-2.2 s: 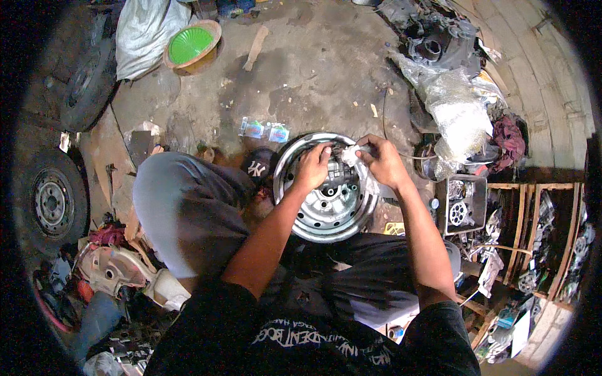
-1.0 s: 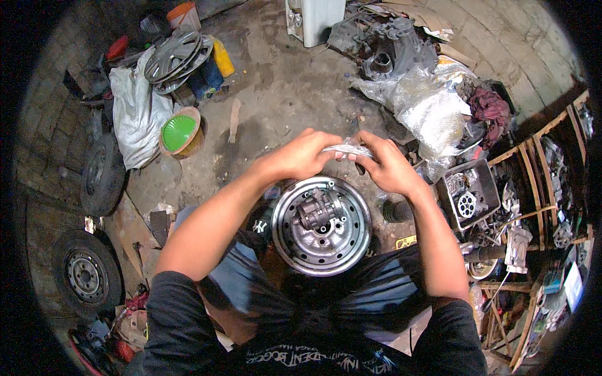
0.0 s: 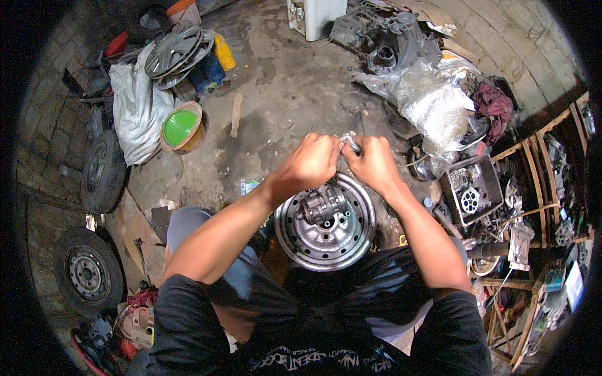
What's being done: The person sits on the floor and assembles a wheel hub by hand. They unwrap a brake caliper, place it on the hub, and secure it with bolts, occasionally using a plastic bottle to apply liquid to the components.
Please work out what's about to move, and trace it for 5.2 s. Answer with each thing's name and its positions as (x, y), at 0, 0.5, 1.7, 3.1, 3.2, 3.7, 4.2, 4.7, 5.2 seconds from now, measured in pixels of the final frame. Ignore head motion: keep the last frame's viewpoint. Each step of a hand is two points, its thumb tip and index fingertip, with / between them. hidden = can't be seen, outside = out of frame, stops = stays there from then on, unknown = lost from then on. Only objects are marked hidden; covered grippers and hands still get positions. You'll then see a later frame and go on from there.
small clear plastic wrap: (349, 141) (355, 158) (349, 149) (353, 210) (352, 213) (358, 224) (365, 216) (344, 213) (336, 209)
dark metal brake caliper: (324, 206) (324, 206) (324, 206) (326, 217) (326, 216) (330, 226) (326, 233) (311, 264) (311, 264)
left hand: (338, 146)/(333, 153) (344, 185)/(342, 185) (340, 152)/(337, 147) (319, 228)/(311, 202) (320, 228)/(308, 200) (325, 239)/(315, 209) (319, 212)/(309, 196) (337, 223)/(332, 215) (332, 208)/(331, 197)
right hand: (343, 147)/(353, 152) (374, 151)/(376, 152) (354, 149)/(353, 143) (345, 211)/(349, 211) (344, 215)/(349, 212) (350, 230)/(359, 222) (360, 223)/(356, 211) (339, 213)/(339, 202) (340, 218)/(340, 208)

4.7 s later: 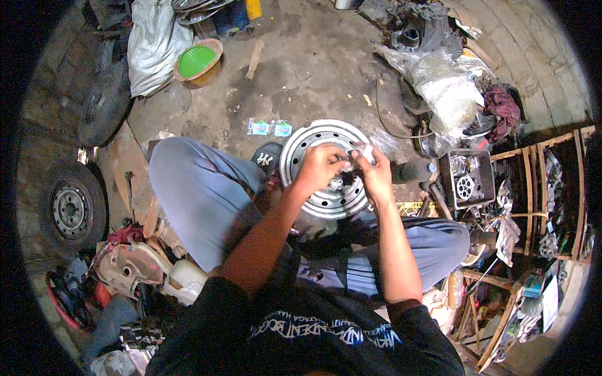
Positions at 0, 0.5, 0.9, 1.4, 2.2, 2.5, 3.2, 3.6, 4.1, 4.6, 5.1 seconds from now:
small clear plastic wrap: (357, 156) (350, 152) (359, 156) (353, 158) (359, 151) (356, 150) (328, 176) stops
dark metal brake caliper: (340, 178) (340, 178) (340, 178) (340, 178) (340, 178) (340, 178) (340, 178) (340, 178) (330, 153) (334, 156) (338, 154)
left hand: (349, 165)/(345, 157) (346, 150)/(347, 140) (357, 153)/(357, 147) (350, 150)/(349, 146) (358, 150)/(358, 146) (354, 152)/(350, 149) (331, 174)/(327, 174) (333, 176)/(330, 171) stops
right hand: (354, 154)/(354, 145) (353, 160)/(354, 151) (363, 149)/(363, 146) (366, 155)/(365, 142) (367, 152)/(367, 154) (362, 151)/(359, 150) (336, 173)/(338, 174) (340, 174)/(342, 170) (340, 184)/(340, 176) (340, 185)/(339, 175) (339, 190)/(339, 174)

